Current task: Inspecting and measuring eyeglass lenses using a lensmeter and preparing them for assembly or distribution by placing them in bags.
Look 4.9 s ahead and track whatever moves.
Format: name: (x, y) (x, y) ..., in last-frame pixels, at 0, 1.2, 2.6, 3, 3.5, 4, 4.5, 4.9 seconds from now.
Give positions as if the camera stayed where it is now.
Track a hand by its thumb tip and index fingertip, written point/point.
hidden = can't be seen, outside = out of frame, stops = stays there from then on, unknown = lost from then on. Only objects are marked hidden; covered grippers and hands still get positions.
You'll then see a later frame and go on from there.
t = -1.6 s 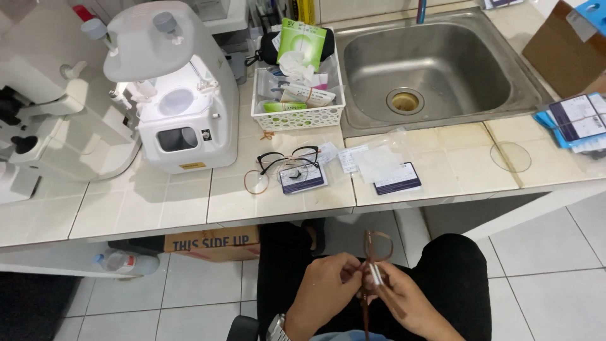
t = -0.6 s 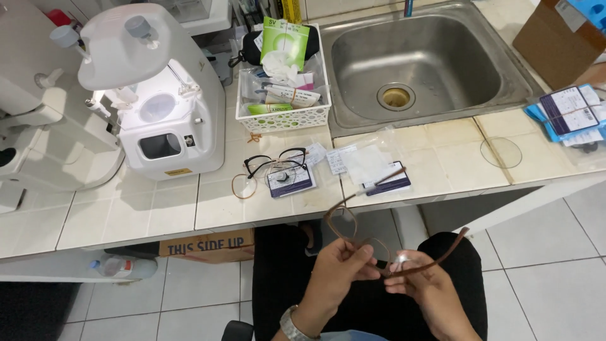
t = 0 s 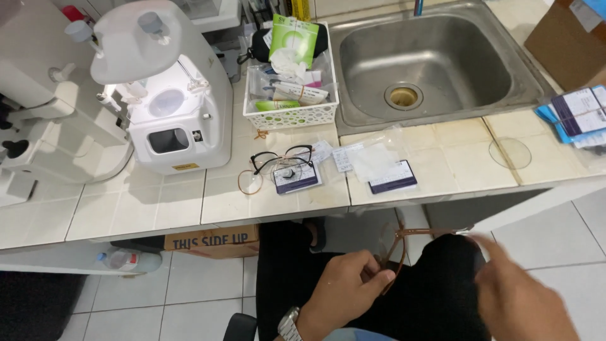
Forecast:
brown eyeglass frame: (399, 248) (413, 137) (391, 144) stops
small clear demo lens: hidden hidden (252, 181) (205, 140) (190, 87) (155, 101) stops
small clear demo lens: hidden hidden (230, 197) (184, 203) (185, 196) stops
left hand: (392, 275)/(376, 283) (460, 140)/(433, 122) (229, 192)/(237, 193) (188, 195)/(179, 200) (119, 134)/(119, 114) (128, 117)/(141, 102) stops
right hand: (483, 277)/(469, 233) (460, 138)/(426, 122) (259, 192)/(259, 171) (202, 143)/(210, 128) (185, 93)/(190, 86) (184, 105)/(177, 96) stops

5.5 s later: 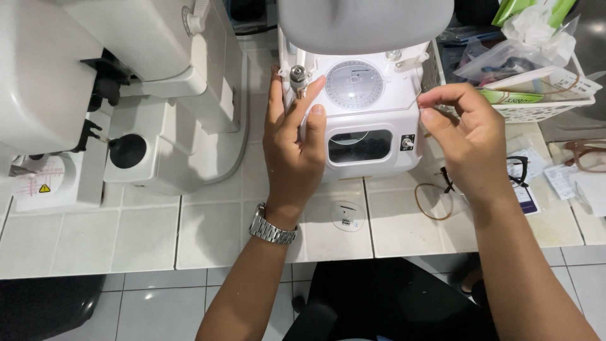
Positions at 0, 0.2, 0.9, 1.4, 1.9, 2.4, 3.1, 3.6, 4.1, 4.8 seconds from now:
right hand: (428, 109)/(425, 98) (429, 109)/(421, 110) (426, 95)/(425, 123) (422, 101)/(425, 123) (421, 105)/(416, 115) (422, 96)/(415, 118) (425, 101)/(418, 108) (427, 104)/(419, 115) (429, 107)/(419, 118) (430, 106)/(420, 111)

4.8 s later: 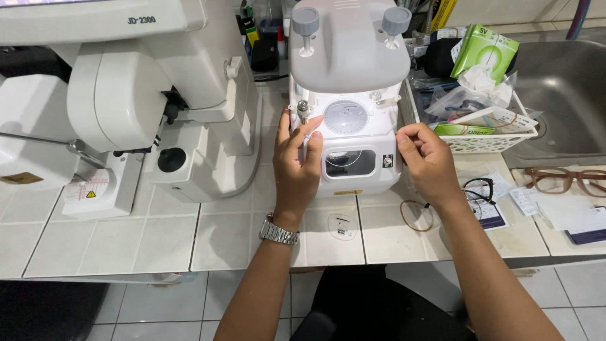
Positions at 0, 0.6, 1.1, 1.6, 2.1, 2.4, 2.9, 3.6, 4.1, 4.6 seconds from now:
right hand: (403, 135)/(397, 139) (403, 135)/(397, 139) (403, 136)/(397, 137) (381, 131)/(368, 111) (379, 131)/(365, 113) (378, 131)/(365, 113) (379, 131)/(365, 114) (379, 131)/(366, 114) (379, 131)/(366, 114) (396, 135)/(396, 103)

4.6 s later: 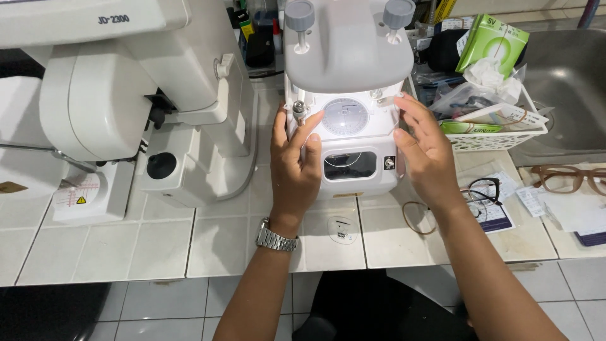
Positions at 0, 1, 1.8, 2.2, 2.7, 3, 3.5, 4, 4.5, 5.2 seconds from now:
small clear demo lens: (345, 114) (345, 114) (345, 114) (345, 113) (344, 114) (344, 113) (345, 112) (360, 120) (365, 134) (312, 246)
left hand: (314, 138)/(321, 113) (314, 137)/(321, 115) (314, 137)/(321, 115) (314, 137)/(321, 115) (314, 137)/(321, 115) (314, 137)/(321, 115) (314, 138)/(320, 115) (358, 184)/(353, 150) (368, 153)/(379, 128) (309, 254)/(309, 237)
right hand: (398, 136)/(397, 102) (403, 141)/(399, 136) (403, 140)/(399, 135) (403, 141)/(399, 137) (402, 141)/(399, 137) (402, 140)/(399, 137) (401, 139)/(398, 137) (435, 180)/(434, 153) outside (427, 243)/(418, 225)

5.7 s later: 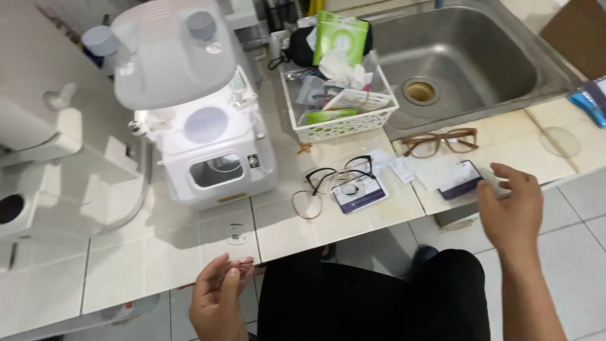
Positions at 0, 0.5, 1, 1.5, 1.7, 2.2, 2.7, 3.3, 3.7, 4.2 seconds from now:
small clear demo lens: (239, 263) (341, 254) hidden hidden hidden hidden hidden (337, 203) (260, 222) (226, 259)
large round clear lens blank: hidden hidden hidden hidden (482, 164) (564, 153) (531, 216) (413, 207) (323, 234) (250, 255)
white translucent lens sleeve: (439, 171) (437, 168) (439, 178) (450, 173) (460, 164) (463, 187) (444, 180) stops
left hand: (234, 268)/(229, 257) (332, 244)/(342, 241) (441, 191)/(425, 159) (448, 167)/(456, 153) (454, 158)/(467, 145) (446, 160)/(447, 143) (501, 203)/(508, 207) (320, 215)/(352, 186) (261, 224)/(258, 209) (213, 265)/(231, 238)
right hand: (480, 184)/(486, 168) (430, 176)/(458, 158) (450, 174)/(453, 174) (461, 172)/(462, 165) (466, 171)/(473, 163) (593, 160)/(584, 158) (551, 206)/(552, 155) (435, 208)/(429, 193) (338, 241)/(337, 228) (262, 259)/(264, 236)

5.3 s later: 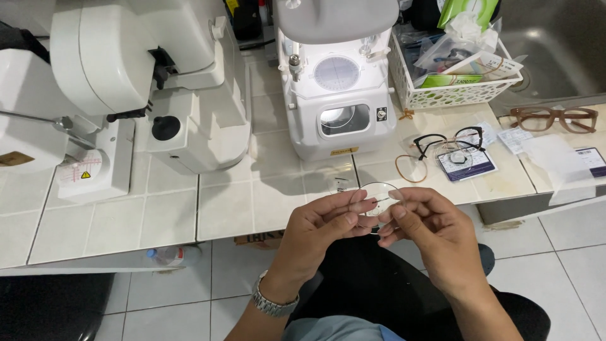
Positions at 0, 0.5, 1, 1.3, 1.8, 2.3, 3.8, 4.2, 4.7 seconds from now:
small clear demo lens: (370, 206) (346, 200) (301, 187) (304, 186) (310, 183) (310, 183) hidden hidden hidden
large round clear lens blank: (381, 208) (357, 206) (344, 86) (338, 74) stops
left hand: (355, 218)/(363, 193) (336, 208)/(341, 192) (296, 184)/(289, 175) (309, 132)/(302, 104) (314, 91)/(315, 70) (313, 92)/(316, 73) (312, 90)/(316, 72) (313, 91)/(315, 70) (314, 90)/(318, 74)
right hand: (397, 211)/(392, 197) (345, 230)/(360, 179) (335, 109)/(351, 70) (358, 80)/(365, 60) (374, 84)/(364, 64) (375, 88)/(366, 70) stops

